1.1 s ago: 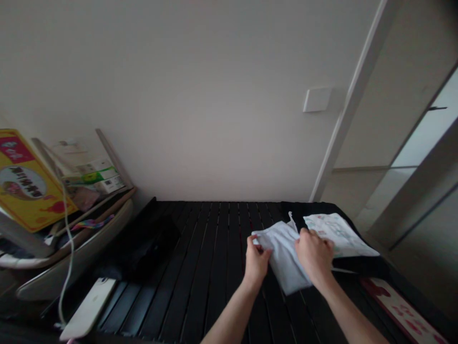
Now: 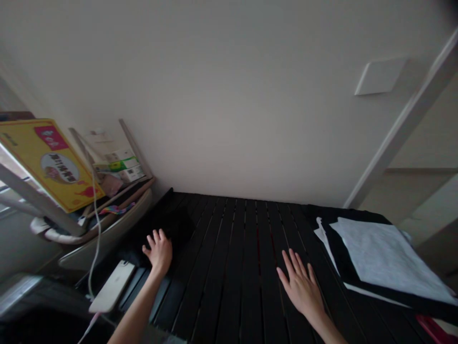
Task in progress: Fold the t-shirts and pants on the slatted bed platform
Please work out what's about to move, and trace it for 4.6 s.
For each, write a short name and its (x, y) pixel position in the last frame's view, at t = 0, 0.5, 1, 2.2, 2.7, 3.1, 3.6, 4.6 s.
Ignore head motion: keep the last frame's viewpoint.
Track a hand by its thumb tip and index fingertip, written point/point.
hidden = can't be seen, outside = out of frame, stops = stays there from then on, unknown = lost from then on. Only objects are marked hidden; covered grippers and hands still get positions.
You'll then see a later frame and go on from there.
black t-shirt: (163, 237) (219, 271) (239, 281) (244, 269) (250, 274) (251, 274) (239, 266) (245, 263)
left hand: (168, 239)/(165, 233) (189, 237)/(192, 231) (213, 234)/(206, 231) (216, 270)/(219, 254) unknown
right hand: (279, 273)/(284, 253) (275, 276)/(284, 251) (291, 263)/(284, 265) (283, 253)/(276, 257) (303, 276)/(304, 285) (275, 254)/(275, 239) (296, 252)/(293, 245) (300, 238)/(301, 237)

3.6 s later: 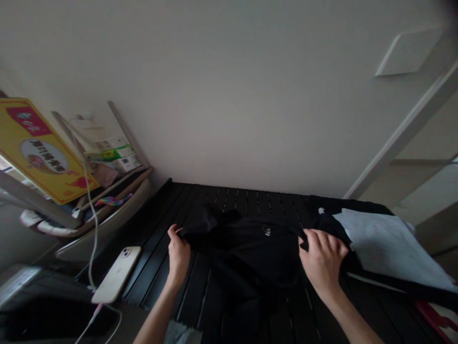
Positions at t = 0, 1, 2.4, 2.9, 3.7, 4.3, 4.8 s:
black t-shirt: (245, 258) (249, 254) (240, 229) (244, 231) (246, 241) (240, 259) (240, 264)
left hand: (184, 242)/(177, 225) (201, 225)/(196, 215) (223, 222)/(226, 215) (215, 233)/(220, 232) (234, 301)/(240, 262) unknown
right hand: (302, 243)/(299, 236) (304, 228)/(304, 227) (263, 225)/(263, 214) (284, 252)/(280, 254) (290, 286)/(272, 278) (302, 309)/(296, 309) (307, 231)/(308, 224)

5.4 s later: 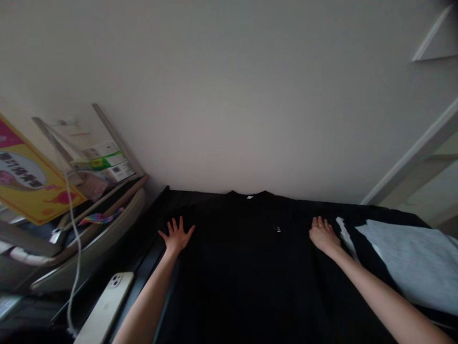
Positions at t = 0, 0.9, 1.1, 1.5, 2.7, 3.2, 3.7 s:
black t-shirt: (247, 266) (241, 263) (242, 266) (247, 273) (281, 276) (282, 290) (285, 286)
left hand: (192, 227)/(180, 218) (183, 222)/(174, 216) (177, 223)/(174, 216) (182, 213)/(179, 212) outside/(240, 319) outside outside
right hand: (313, 231)/(314, 220) (256, 252)/(256, 232) (237, 276)/(244, 250) unknown

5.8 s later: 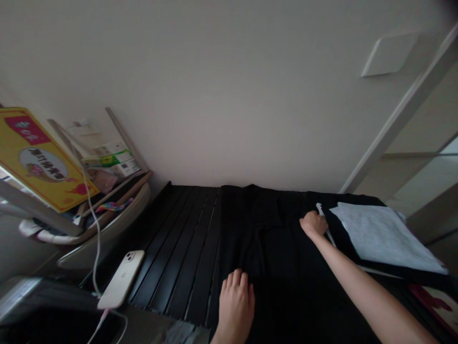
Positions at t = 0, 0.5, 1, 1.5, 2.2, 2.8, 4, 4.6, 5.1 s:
black t-shirt: hidden (261, 253) (248, 253) (256, 264) (247, 278) (249, 271) (254, 301) (251, 296) (247, 257)
left hand: (245, 284)/(249, 279) (266, 282)/(263, 255) (265, 281)/(261, 257) (267, 283)/(262, 258) (245, 257)/(244, 238) (242, 230)/(236, 217) (210, 329)/(242, 310) outside/(251, 340) (218, 264)/(217, 254)

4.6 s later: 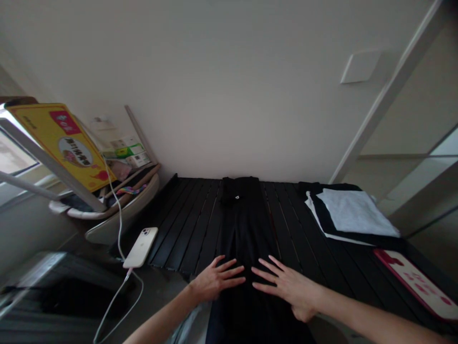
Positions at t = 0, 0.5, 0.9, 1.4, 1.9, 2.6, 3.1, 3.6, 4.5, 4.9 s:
black t-shirt: (248, 253) (245, 228) (245, 226) (247, 200) (243, 207) (246, 207) (258, 212) (336, 194) (328, 207) (324, 212)
stack of folded black and white clothes: (348, 219) (348, 219) (348, 219) (348, 219) (348, 219) (348, 219) (348, 219) hidden hidden (324, 219)
left hand: (226, 288)/(247, 280) (221, 233)/(220, 227) (226, 229)/(224, 218) (226, 180)/(229, 176) (236, 194)/(233, 187) (225, 198)/(220, 193) (250, 200)/(248, 196) (317, 190)/(299, 179) unknown
right hand: (294, 307)/(252, 286) (271, 236)/(269, 227) (264, 230)/(259, 221) (262, 180)/(256, 177) (247, 194)/(251, 188) (262, 196)/(267, 197) (273, 192)/(272, 192) (358, 173)/(365, 165) unknown

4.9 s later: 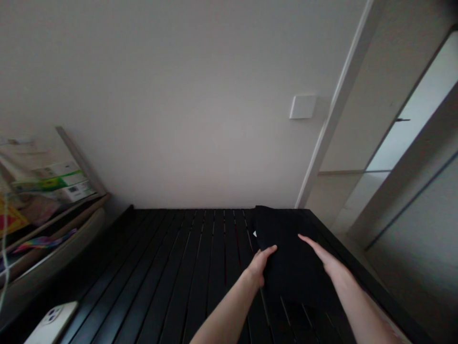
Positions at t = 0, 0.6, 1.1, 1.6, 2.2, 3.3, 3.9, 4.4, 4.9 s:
black t-shirt: (293, 253) (190, 253) hidden hidden hidden hidden hidden hidden hidden
stack of folded black and white clothes: (293, 265) (188, 266) (52, 265) (95, 282) stops
black pants with white logo: hidden hidden (40, 252) (46, 286) (78, 273) (214, 293) (220, 289) (211, 285) (226, 285)
left hand: (276, 247)/(277, 249) (165, 251)/(168, 241) (102, 250)/(104, 228) (121, 262)/(124, 247) (131, 254)/(139, 242) (216, 319)/(221, 305) (192, 261)/(195, 259) (243, 270)/(252, 256) (213, 295)/(216, 286)
right hand: (300, 234)/(295, 241) (241, 247)/(236, 251) (227, 263)/(225, 269) (219, 282)/(220, 287) (214, 287)/(215, 290) unknown

